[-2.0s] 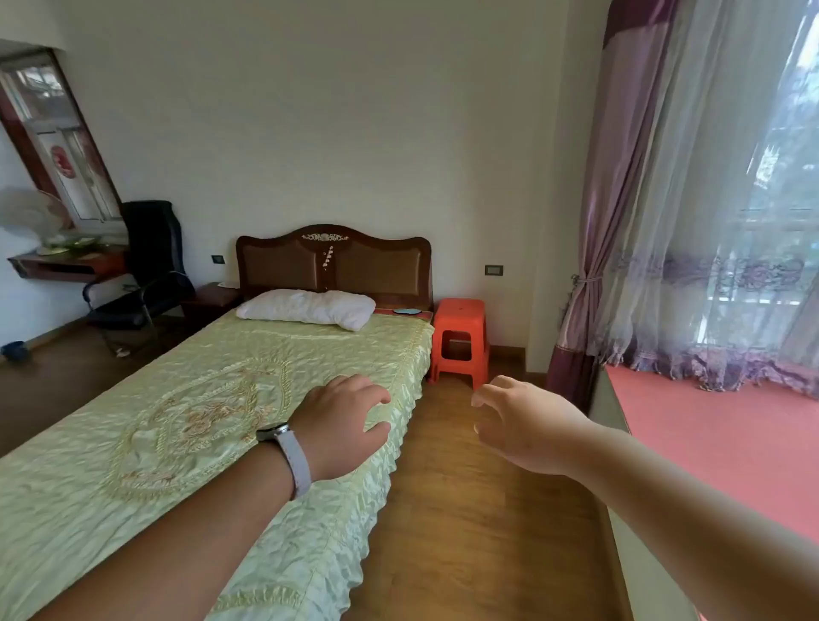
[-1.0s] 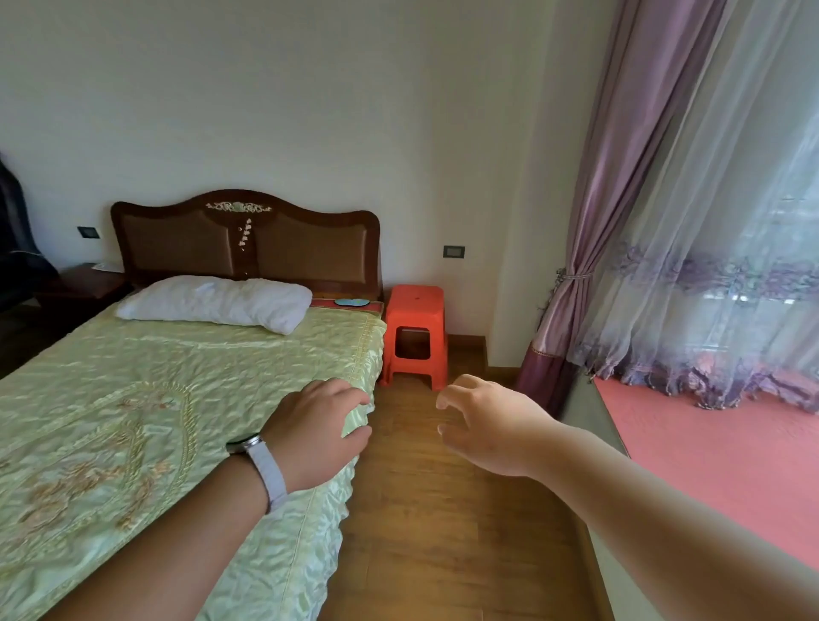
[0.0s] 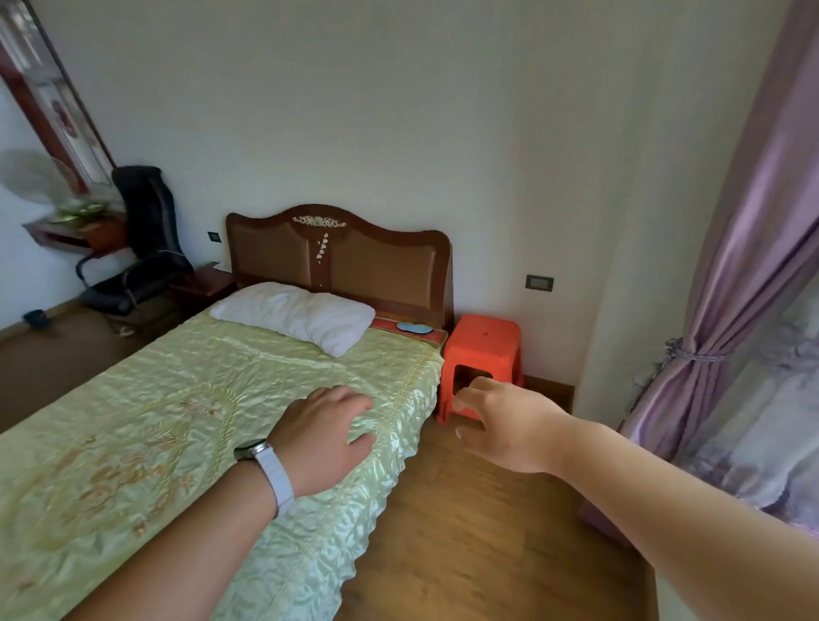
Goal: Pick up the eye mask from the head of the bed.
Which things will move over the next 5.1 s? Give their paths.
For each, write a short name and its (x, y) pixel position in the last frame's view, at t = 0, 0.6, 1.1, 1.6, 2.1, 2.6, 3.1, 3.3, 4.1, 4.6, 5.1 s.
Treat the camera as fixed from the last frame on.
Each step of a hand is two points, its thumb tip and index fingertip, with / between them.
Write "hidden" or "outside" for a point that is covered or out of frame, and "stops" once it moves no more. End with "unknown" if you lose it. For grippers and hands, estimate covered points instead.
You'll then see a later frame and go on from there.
left hand: (375, 427)/(375, 397) (394, 320)/(395, 309) (415, 284)/(414, 276) (441, 257)/(435, 252) (407, 259)/(402, 255) (378, 265)/(377, 264) (389, 283)/(389, 285) (396, 291)/(395, 294) (405, 330)/(410, 322) (406, 330)/(411, 325) (393, 321)/(398, 322)
right hand: (456, 422)/(447, 397) (439, 310)/(437, 303) (449, 276)/(444, 270) (464, 248)/(457, 245) (435, 249)/(430, 248) (404, 256)/(402, 256) (411, 270)/(410, 273) (413, 284)/(415, 286) (420, 332)/(417, 324) (421, 337)/(419, 328) (419, 325)/(419, 322)

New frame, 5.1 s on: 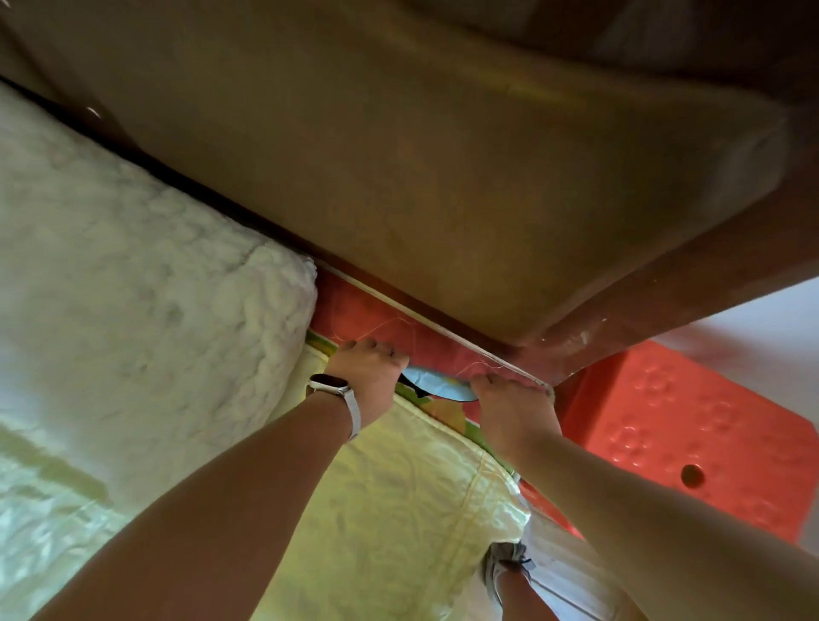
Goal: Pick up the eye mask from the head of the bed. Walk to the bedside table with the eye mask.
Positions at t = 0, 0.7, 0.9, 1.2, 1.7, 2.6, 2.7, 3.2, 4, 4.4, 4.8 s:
light blue and black eye mask: (438, 384) (381, 467) (328, 534) outside hidden hidden hidden hidden hidden hidden hidden
left hand: (378, 373)/(395, 355) (278, 466)/(340, 460) (218, 580)/(275, 511) outside unknown
right hand: (469, 399)/(470, 366) (489, 369)/(477, 370) (398, 460)/(411, 425) unknown

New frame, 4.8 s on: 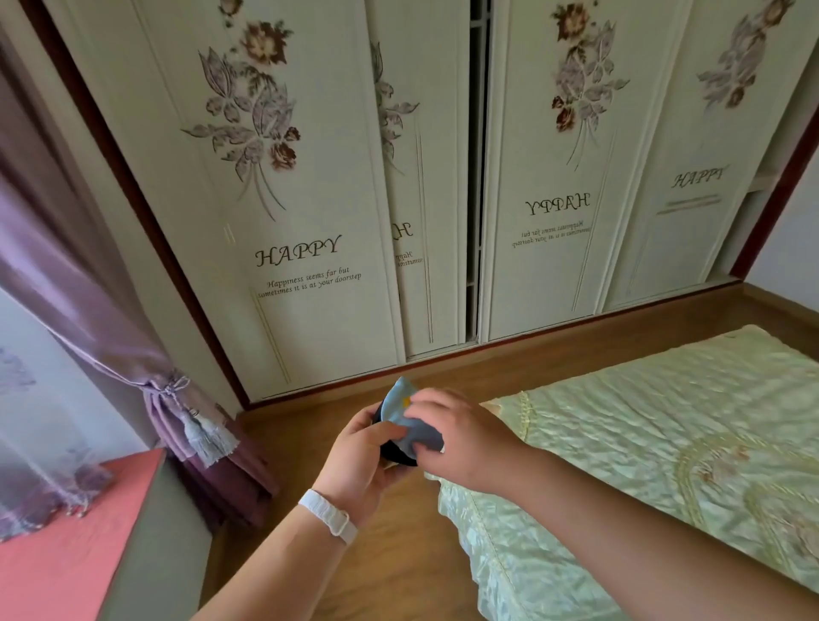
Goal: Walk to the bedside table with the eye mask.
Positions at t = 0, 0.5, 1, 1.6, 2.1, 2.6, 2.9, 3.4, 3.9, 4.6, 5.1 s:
light blue and black eye mask: (404, 421) (347, 352) (310, 299) (361, 245) (395, 227) (406, 214) (423, 206) (487, 208) (563, 197) (629, 181) (670, 178)
left hand: (407, 436)/(406, 408) (347, 360)/(348, 343) (309, 303)/(314, 294) (362, 249)/(364, 242) (394, 231)/(399, 226) (403, 216)/(410, 210) (421, 208)/(428, 202) (484, 211)/(493, 207) (559, 198)/(570, 196) (624, 184)/(636, 182) (666, 181)/(678, 179)
right hand: (414, 444)/(406, 415) (353, 367)/(346, 349) (312, 309)/(311, 294) (362, 252)/(359, 242) (396, 233)/(395, 224) (402, 220)/(406, 211) (418, 209)/(424, 204) (480, 212)/(487, 205) (555, 201)/(564, 195) (620, 184)/(629, 178) (662, 181)/(671, 176)

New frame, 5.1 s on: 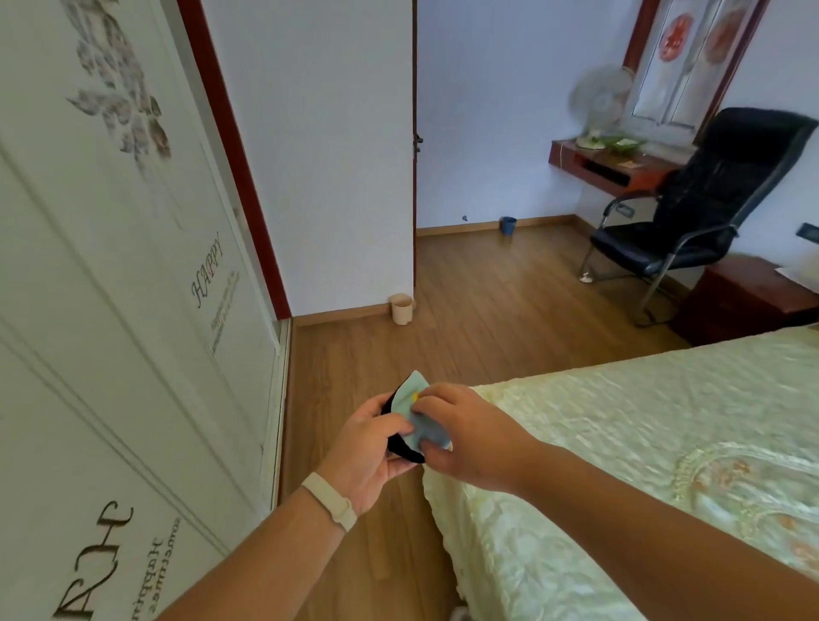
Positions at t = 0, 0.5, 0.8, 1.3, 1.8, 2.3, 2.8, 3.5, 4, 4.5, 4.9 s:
light blue and black eye mask: (413, 416) (433, 298) (421, 279) (336, 233) (346, 214) (399, 183) (448, 175) (484, 168) (534, 173) (604, 172) (639, 172)
left hand: (412, 429)/(416, 400) (435, 306)/(432, 290) (422, 284)/(420, 270) (335, 234)/(337, 226) (345, 213)/(348, 208) (399, 185)/(400, 179) (447, 175)/(452, 172) (483, 168)/(490, 167) (534, 175)/(541, 174) (604, 170)/(612, 170) (639, 170)/(646, 169)
right hand: (417, 443)/(410, 412) (440, 311)/(431, 293) (425, 291)/(418, 273) (337, 245)/(333, 229) (345, 222)/(344, 211) (398, 190)/(398, 181) (446, 184)/(449, 175) (479, 172)/(484, 166) (527, 175)/(535, 169) (596, 177)/(606, 170) (632, 176)/(642, 170)

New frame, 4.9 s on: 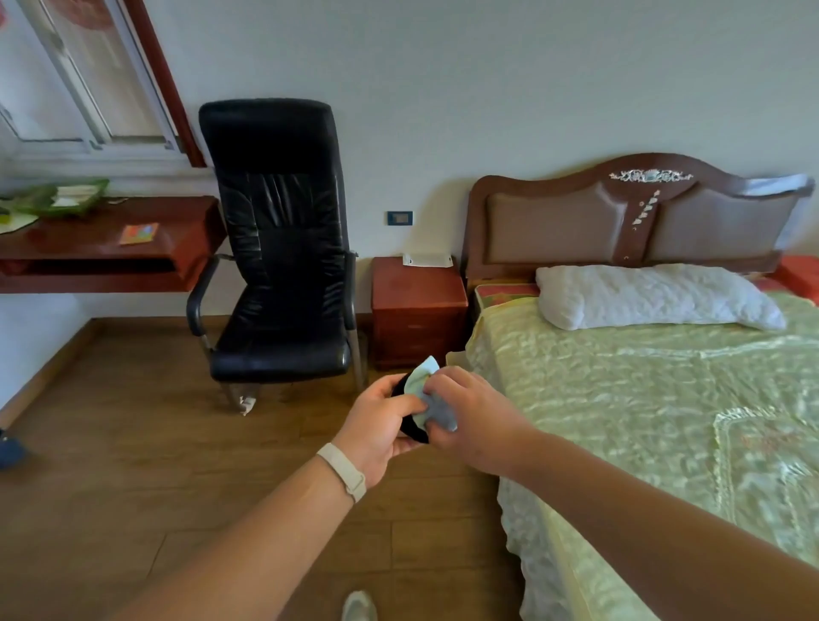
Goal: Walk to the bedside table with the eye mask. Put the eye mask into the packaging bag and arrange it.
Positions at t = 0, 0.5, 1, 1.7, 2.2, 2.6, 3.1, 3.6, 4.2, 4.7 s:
light blue and black eye mask: (424, 398) (361, 287) (377, 244) (427, 203) (419, 191) (404, 191) (403, 200) (394, 221) (392, 253) (390, 249)
left hand: (422, 399)/(424, 378) (359, 285)/(364, 274) (375, 243)/(378, 235) (426, 202)/(427, 197) (418, 192)/(421, 188) (402, 193)/(404, 193) (400, 200)/(400, 199) (392, 219)/(391, 220) (389, 252)/(388, 252) (387, 249)/(386, 248)
right hand: (425, 423)/(421, 388) (359, 301)/(356, 278) (378, 256)/(375, 240) (428, 210)/(425, 198) (419, 194)/(419, 187) (410, 190)/(407, 188) (413, 193)/(410, 192) (419, 225)/(419, 228) (404, 257)/(411, 256) (407, 260)/(409, 263)

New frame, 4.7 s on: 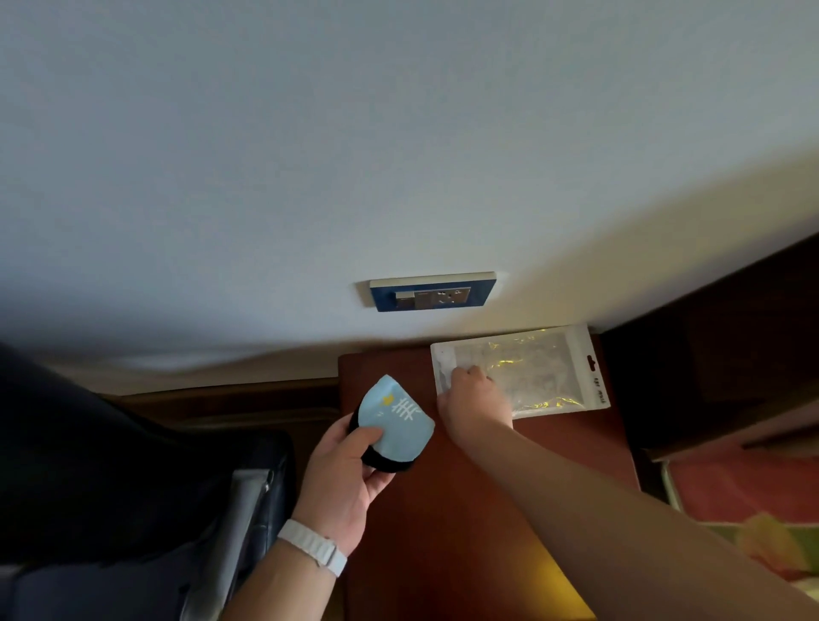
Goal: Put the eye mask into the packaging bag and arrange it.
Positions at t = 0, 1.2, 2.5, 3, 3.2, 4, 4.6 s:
light blue and black eye mask: (393, 424) (666, 554) (624, 499) (605, 407) (596, 442) (593, 478) (580, 431)
clear and white plastic packaging bag: (520, 374) (692, 412) outside (796, 427) (684, 431) (570, 516) (579, 478)
left hand: (382, 435)/(379, 412) (595, 549)/(602, 492) (556, 492)/(571, 463) (557, 420)/(558, 416) (539, 437)/(525, 459) (504, 509)/(518, 525) (528, 450)/(513, 510)
right hand: (452, 390)/(456, 384) (787, 484)/outside (782, 535)/(765, 554) (654, 490)/(667, 530) (644, 469)/(674, 519) (619, 522)/(613, 531) (635, 464)/(637, 461)

